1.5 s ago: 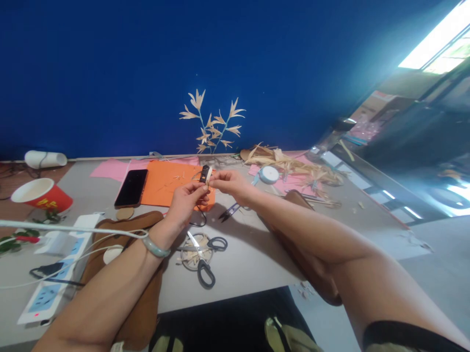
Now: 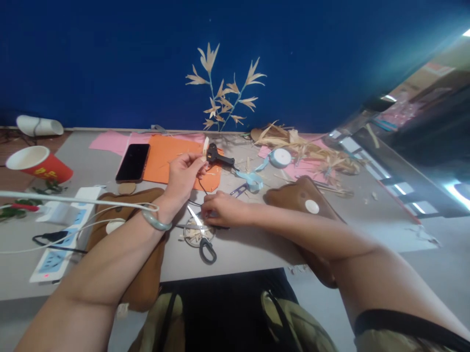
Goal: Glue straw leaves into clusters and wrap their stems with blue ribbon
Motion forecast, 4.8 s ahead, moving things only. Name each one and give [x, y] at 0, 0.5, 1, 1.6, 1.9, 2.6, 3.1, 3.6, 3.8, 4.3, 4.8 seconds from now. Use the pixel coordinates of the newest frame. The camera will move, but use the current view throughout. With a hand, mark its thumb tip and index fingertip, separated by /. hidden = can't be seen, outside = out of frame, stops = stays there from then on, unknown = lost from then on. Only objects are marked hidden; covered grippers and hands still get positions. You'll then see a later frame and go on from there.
pale straw leaf on a thin stem: [206, 147] [206, 146] [207, 146] [205, 147] [206, 152] [210, 144] [207, 142] [225, 157] [221, 152] [217, 150] [217, 153]
small pale straw leaf: hidden hidden [204, 208] [222, 169] [219, 164] [212, 171] [219, 161] [218, 170] [215, 171] [212, 175] [212, 178]
left hand: [207, 157]/[204, 159] [207, 156]/[204, 158] [208, 158]/[205, 159] [209, 157]/[205, 160] [210, 160]/[206, 163] [210, 155]/[203, 158] [207, 155]/[205, 157] [220, 167]/[219, 167] [218, 164]/[216, 165] [214, 162]/[212, 162] [214, 163]/[212, 164]
right hand: [206, 220]/[205, 219] [207, 212]/[206, 215] [209, 205]/[207, 208] [223, 168]/[225, 169] [226, 167]/[228, 169] [217, 174]/[218, 171] [220, 169]/[221, 171] [216, 176]/[219, 182] [216, 175]/[218, 184] [214, 182]/[211, 177] [211, 182]/[215, 189]

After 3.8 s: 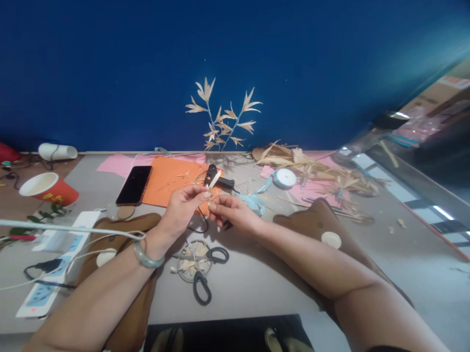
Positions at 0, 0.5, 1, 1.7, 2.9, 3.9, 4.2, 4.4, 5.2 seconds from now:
pale straw leaf on a thin stem: [214, 180] [211, 177] [210, 180] [204, 175] [212, 180] [218, 182] [209, 176] stops
small pale straw leaf: [209, 198] [206, 202] [207, 205] [191, 260] hidden hidden hidden hidden hidden
pale pointed straw leaf: hidden hidden hidden hidden [215, 202] [223, 190] [228, 184] [228, 186] [219, 193]
left hand: [211, 192]/[209, 192] [208, 190]/[207, 189] [208, 190]/[206, 190] [203, 186]/[202, 187] [210, 191]/[209, 191] [215, 196]/[214, 195] [208, 191]/[207, 190] stops
right hand: [208, 205]/[212, 213] [208, 210]/[206, 203] [205, 210]/[210, 217] [198, 259]/[198, 256] [216, 193]/[223, 200] [224, 190]/[225, 194] [230, 184]/[228, 190] [228, 185]/[228, 192] [221, 195]/[225, 198]

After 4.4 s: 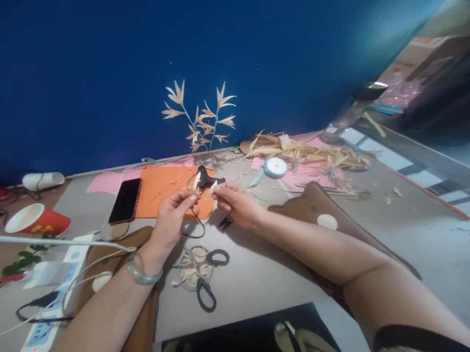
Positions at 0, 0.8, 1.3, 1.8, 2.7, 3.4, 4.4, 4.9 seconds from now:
pale straw leaf on a thin stem: [197, 182] [198, 181] [207, 190] [205, 186] [206, 189] [210, 192] [205, 190] [205, 189]
pale pointed straw leaf: [214, 188] [206, 196] [211, 194] [214, 189] [215, 192] [215, 194] [213, 193] [209, 192]
left hand: [196, 196]/[196, 195] [196, 196]/[194, 195] [205, 203]/[202, 202] [205, 201]/[203, 200] [211, 205]/[207, 205] [212, 206]/[205, 208] [210, 206]/[205, 205] [211, 207]/[208, 206]
right hand: [214, 186]/[215, 193] [208, 198]/[213, 200] [211, 196]/[216, 200] [208, 196]/[213, 202] [210, 197]/[218, 205] [209, 200]/[218, 206] [207, 202]/[215, 205] [207, 202]/[213, 205]

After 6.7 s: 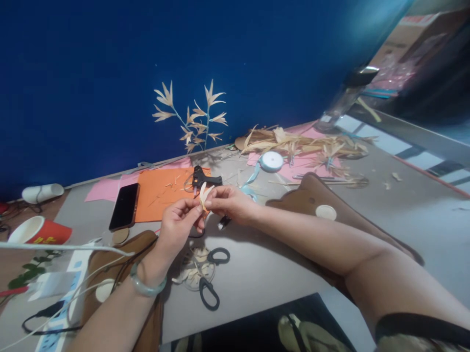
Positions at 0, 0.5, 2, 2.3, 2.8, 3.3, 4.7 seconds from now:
pale straw leaf on a thin stem: [202, 194] [202, 193] [205, 192] [203, 191] [202, 191] [187, 184] [176, 179]
pale pointed straw leaf: [207, 194] [207, 194] [208, 192] [209, 192] [208, 193] [193, 186] [181, 180]
black hot glue gun: [204, 179] [204, 179] [204, 179] [204, 179] [204, 179] [204, 179] [207, 167]
left hand: [204, 205]/[202, 208] [206, 205]/[201, 208] [207, 207]/[205, 209] [206, 205]/[203, 208] [204, 206]/[201, 207] [194, 197]/[191, 200] [179, 192]/[180, 191]
right hand: [204, 204]/[209, 205] [204, 206]/[208, 203] [204, 202]/[212, 202] [204, 200]/[212, 203] [204, 199]/[213, 207] [213, 179]/[217, 185] [214, 173]/[212, 167]

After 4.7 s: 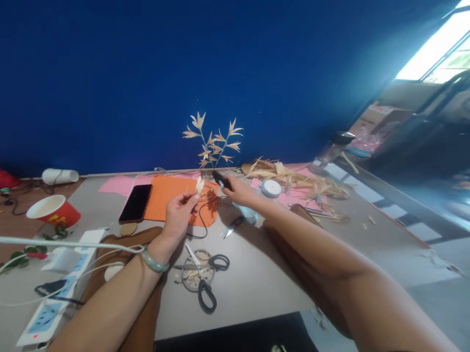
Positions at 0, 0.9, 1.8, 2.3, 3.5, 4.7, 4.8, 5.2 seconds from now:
pale straw leaf on a thin stem: [198, 185] [198, 185] [191, 178] [186, 176] [197, 181] [192, 182] [193, 183] [196, 182]
pale pointed straw leaf: [202, 186] [201, 187] [195, 179] [190, 177] [201, 183] [196, 183] [196, 183] [200, 183]
black hot glue gun: [222, 181] [228, 188] [221, 198] [224, 194] [222, 172] [276, 152] [273, 153] [229, 187]
left hand: [200, 195]/[198, 196] [200, 195]/[197, 197] [195, 190]/[192, 189] [191, 189]/[187, 187] [199, 194]/[200, 191] [195, 192]/[193, 192] [196, 193]/[195, 193] [200, 193]/[199, 195]
right hand: [225, 187]/[223, 182] [228, 194]/[233, 200] [222, 205]/[227, 211] [222, 201]/[225, 205] [200, 190]/[205, 188] [250, 158]/[264, 156] [249, 158]/[260, 158] [218, 199]/[219, 203]

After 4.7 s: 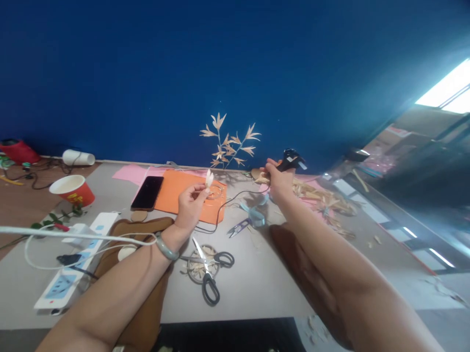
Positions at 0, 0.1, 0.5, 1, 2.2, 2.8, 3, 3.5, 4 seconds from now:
black hot glue gun: [291, 160] [288, 160] [244, 187] [239, 199] [237, 202] stops
left hand: [210, 188]/[207, 188] [211, 189]/[209, 189] [215, 190]/[212, 192] stops
right hand: [265, 163]/[278, 162] [264, 163]/[274, 163] [233, 197]/[232, 201] [235, 206]/[235, 210] [234, 209]/[237, 211] stops

